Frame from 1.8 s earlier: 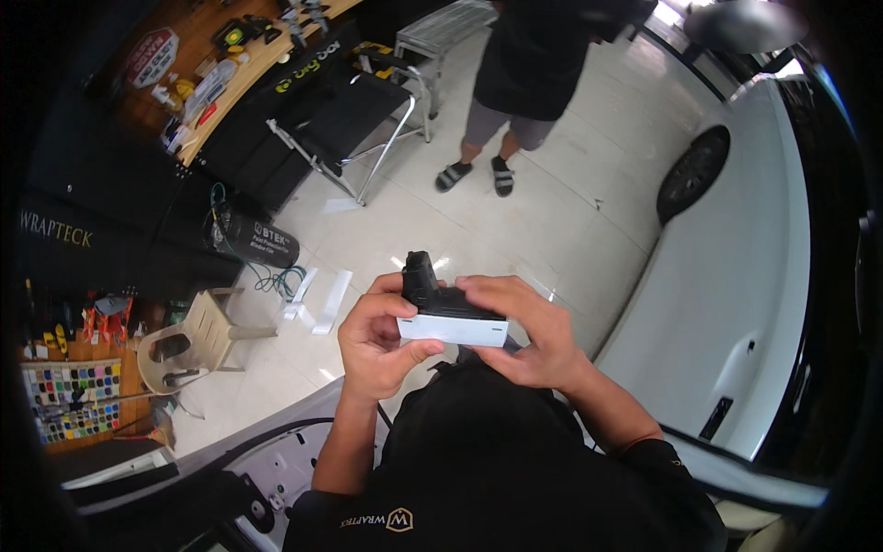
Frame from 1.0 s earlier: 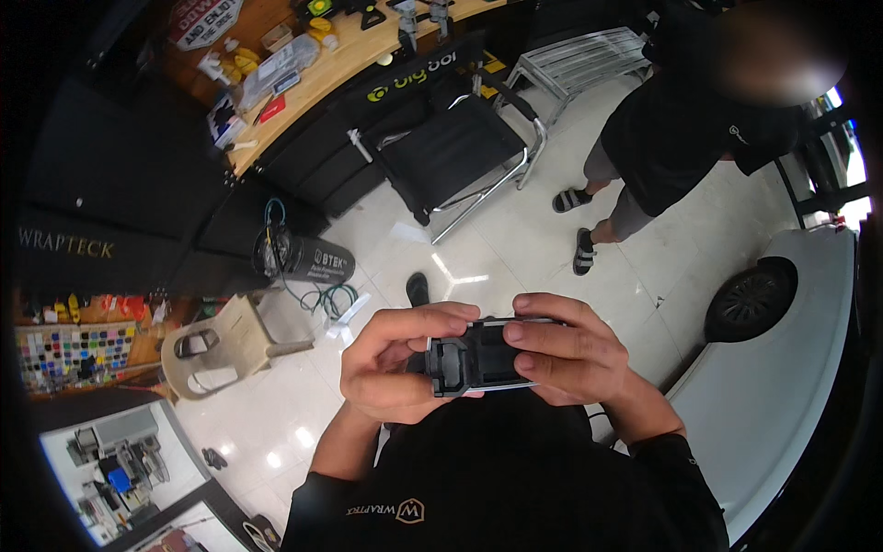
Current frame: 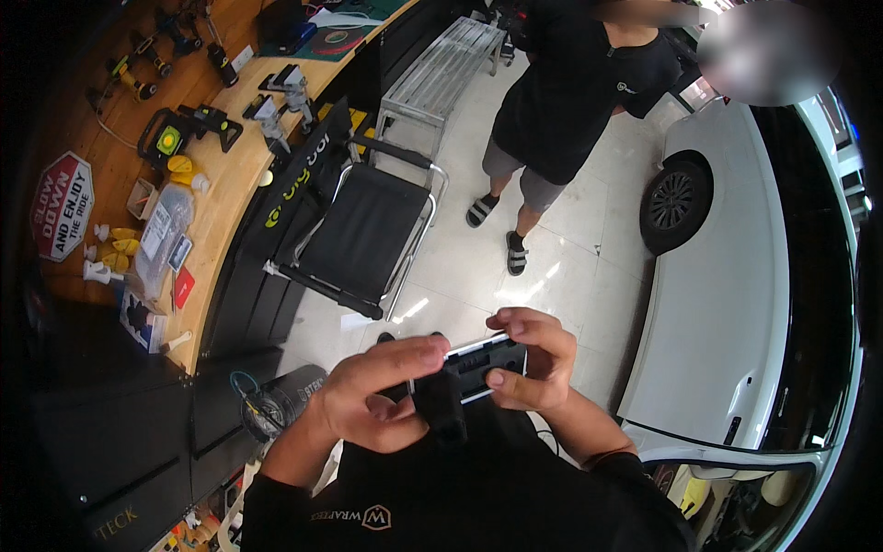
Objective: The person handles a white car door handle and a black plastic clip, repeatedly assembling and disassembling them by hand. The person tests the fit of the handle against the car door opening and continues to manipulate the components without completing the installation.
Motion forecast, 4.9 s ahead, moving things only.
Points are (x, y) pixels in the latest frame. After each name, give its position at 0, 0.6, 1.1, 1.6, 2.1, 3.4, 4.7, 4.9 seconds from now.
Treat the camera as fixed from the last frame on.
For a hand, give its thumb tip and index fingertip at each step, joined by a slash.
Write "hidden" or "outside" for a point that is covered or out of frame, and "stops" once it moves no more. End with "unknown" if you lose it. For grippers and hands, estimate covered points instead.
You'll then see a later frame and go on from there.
white and chrome door handle cap: (469, 351) (472, 298) (238, 225) (167, 219) (159, 279) (201, 212) stops
white and chrome door handle cap: (179, 251) (179, 251) (179, 251) (179, 251) (179, 251) (199, 219) (191, 262) (188, 268)
black plastic clip: (462, 384) (474, 343) (286, 268) (252, 193) (220, 207) (219, 193) (192, 240) (192, 246)
left hand: (414, 392)/(421, 421) (416, 350)/(419, 377) (251, 285)/(243, 273) (189, 262)/(179, 244) (184, 302)/(168, 295) (191, 242)/(185, 201) (189, 274)/(186, 222) (183, 283)/(176, 238)
right hand: (469, 374)/(491, 376) (461, 341)/(505, 333) (291, 270)/(303, 237) (246, 213)/(248, 184) (223, 217)/(224, 200) (212, 217)/(226, 184) (196, 283)/(194, 249) (196, 287)/(189, 269)

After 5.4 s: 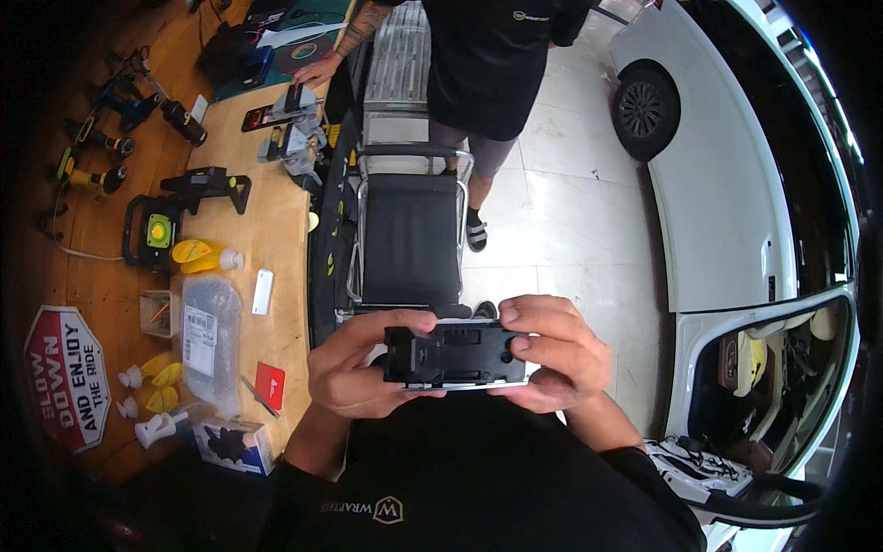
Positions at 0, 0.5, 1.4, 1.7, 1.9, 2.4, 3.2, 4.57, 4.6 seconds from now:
white and chrome door handle cap: (462, 385) (471, 384) (446, 327) (464, 350) (462, 348) (453, 331) (428, 325) (511, 316) (519, 324)
black plastic clip: (450, 353) (463, 352) (485, 330) (479, 323) (479, 327) (476, 313) (447, 303) hidden hidden
left hand: (445, 385)/(415, 375) (437, 381)/(413, 374) (445, 357)/(435, 315) (448, 345)/(443, 308) (447, 347)/(448, 317) (436, 340)/(446, 321) (427, 343)/(397, 309) (496, 319)/(493, 291) (509, 321)/(505, 296)
right hand: (480, 388)/(506, 347) (487, 403)/(497, 355) (525, 309)/(540, 276) (507, 311)/(533, 286) (504, 313)/(525, 289) (508, 294)/(530, 274) (483, 367)/(507, 300) (501, 350)/(536, 288) (505, 353)/(541, 294)

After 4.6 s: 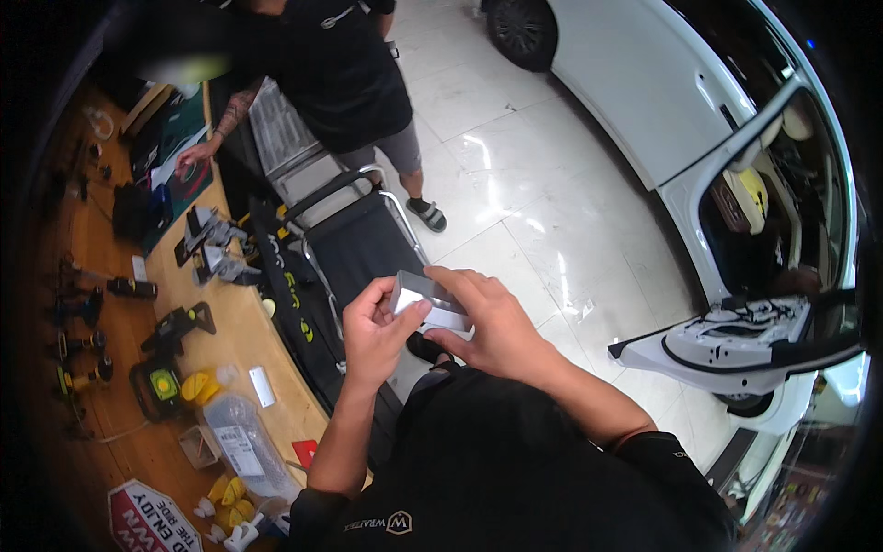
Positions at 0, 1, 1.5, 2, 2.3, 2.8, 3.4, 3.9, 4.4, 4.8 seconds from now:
white and chrome door handle cap: (429, 302) (739, 422) (747, 391) (746, 388) (752, 402) (738, 406) (744, 406) (751, 412) (743, 414) (738, 405)
black plastic clip: hidden (736, 411) (743, 381) (743, 378) (750, 396) (752, 398) (758, 395) (761, 401) (750, 402) (745, 392)
left hand: (424, 303)/(414, 282) (667, 360)/(652, 355) (603, 361)/(590, 359) (543, 366)/(532, 366) (552, 359)/(543, 360) (592, 380)/(587, 371) (628, 403)/(628, 394) (750, 426)/(753, 412) (739, 414)/(736, 406) (738, 408)/(737, 401)
right hand: (436, 334)/(433, 265) (741, 431)/(742, 419) (751, 401)/(751, 391) (750, 397)/(751, 386) (752, 408)/(755, 397) (734, 415)/(742, 403) (743, 416)/(747, 402) (745, 419)/(754, 408) (741, 422)/(764, 395) (740, 411)/(745, 390)

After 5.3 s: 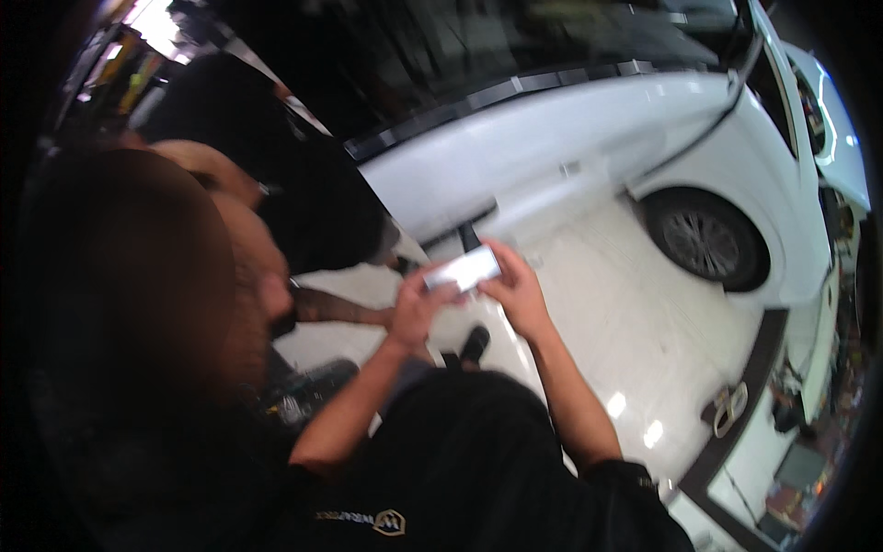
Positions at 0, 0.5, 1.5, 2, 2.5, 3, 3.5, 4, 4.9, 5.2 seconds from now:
white and chrome door handle cap: (462, 270) (512, 283) (268, 375) (162, 223) (224, 73) (302, 18) outside outside stops
black plastic clip: (469, 239) (505, 256) (267, 349) (165, 199) (232, 60) (311, 8) outside outside hidden hidden
left hand: (454, 282)/(459, 266) (493, 309)/(502, 285) (301, 350)/(327, 333) (194, 248)/(203, 239) (217, 178)/(223, 174) (227, 198)/(229, 202) (250, 75)/(254, 73) (298, 57)/(302, 58) (350, 4)/(358, 3) (339, 16)/(348, 14)
right hand: (479, 284)/(483, 241) (519, 281)/(517, 258) (260, 364)/(286, 330) (164, 206)/(172, 193) (227, 66)/(239, 61) (305, 13)/(316, 11) outside outside outside outside

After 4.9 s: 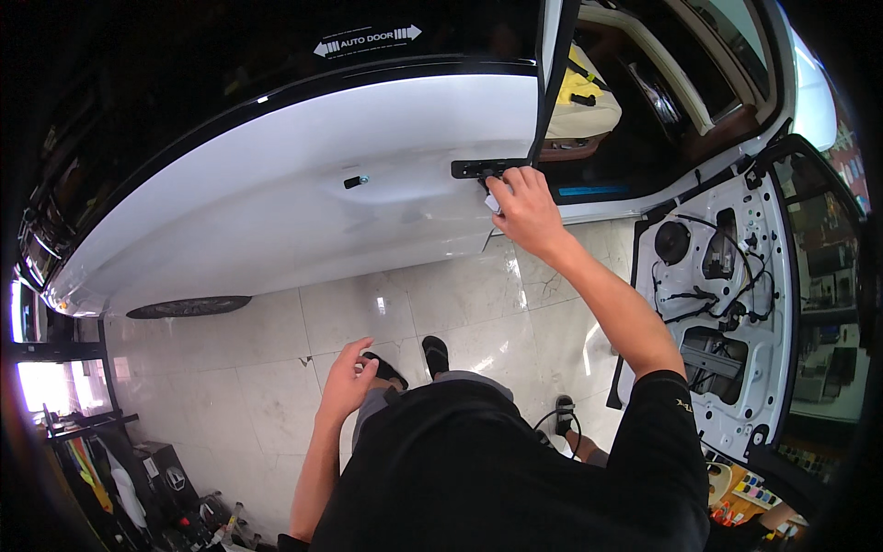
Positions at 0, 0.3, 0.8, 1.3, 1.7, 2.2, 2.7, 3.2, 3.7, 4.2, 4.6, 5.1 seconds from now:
white and chrome door handle cap: (493, 203) (487, 198) (486, 197) (485, 195) (486, 194) (507, 193) (506, 193) (505, 195) (516, 222) (527, 240) (534, 260) (526, 274)
black plastic clip: hidden hidden hidden hidden hidden (492, 178) (491, 180) (489, 181) (497, 201) (513, 217) (519, 247) (516, 268)
left hand: (375, 364)/(371, 341) (371, 386)/(366, 364) (366, 400)/(360, 379) (427, 327)/(421, 295) (494, 211)/(483, 168) (495, 211)/(483, 173) (497, 213)/(482, 174) (499, 211)/(482, 175) (509, 238)/(493, 199) (518, 255)/(508, 215) (501, 255)/(486, 220) (508, 270)/(510, 262)
right hand: (502, 208)/(492, 181) (498, 203)/(485, 176) (497, 203)/(489, 178) (494, 204)/(487, 177) (496, 201)/(493, 177) (537, 198)/(537, 181) (534, 194)/(531, 182) (534, 197)/(531, 184) (546, 224)/(540, 211) (554, 236)/(553, 217) (549, 245)/(548, 224) (543, 254)/(534, 237)

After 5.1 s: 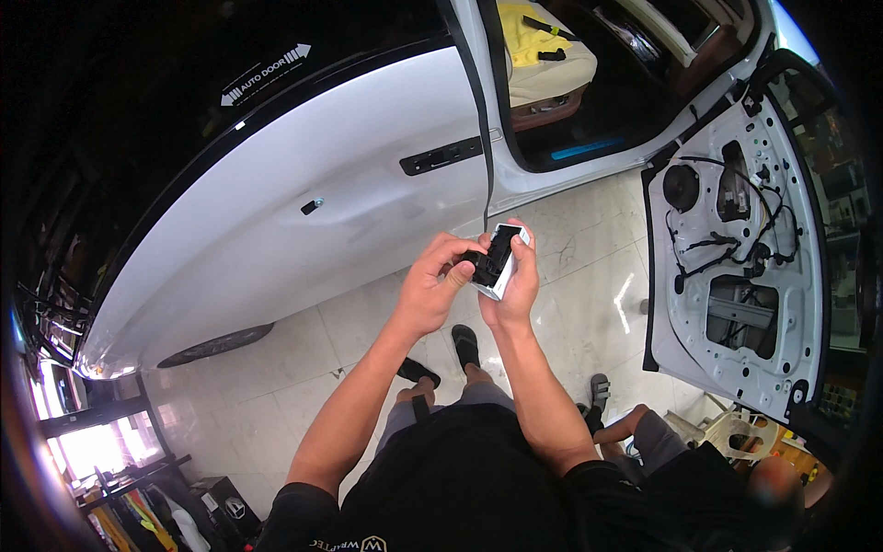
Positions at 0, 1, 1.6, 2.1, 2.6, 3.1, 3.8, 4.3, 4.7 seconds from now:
white and chrome door handle cap: (504, 262) (499, 266) (468, 305) (457, 298) (541, 407) (642, 516) (714, 530) (754, 489) (775, 456)
black plastic clip: (488, 259) (464, 277) (469, 266) (453, 259) (533, 377) (639, 503) (721, 520) (761, 479) (780, 446)
left hand: (475, 266)/(480, 254) (442, 275)/(465, 254) (473, 291)/(474, 240) (454, 283)/(452, 235) (531, 387)/(538, 362) (626, 503)/(654, 490) (710, 503)/(733, 482) (759, 473)/(771, 458) (780, 446)/(782, 443)
right hand: (518, 238)/(507, 220) (531, 260)/(519, 213) (458, 348)/(485, 264) (450, 346)/(500, 253) (546, 410)/(575, 368) (625, 524)/(670, 504) (707, 530)/(731, 519) (760, 492)/(767, 474) (782, 455)/(786, 438)

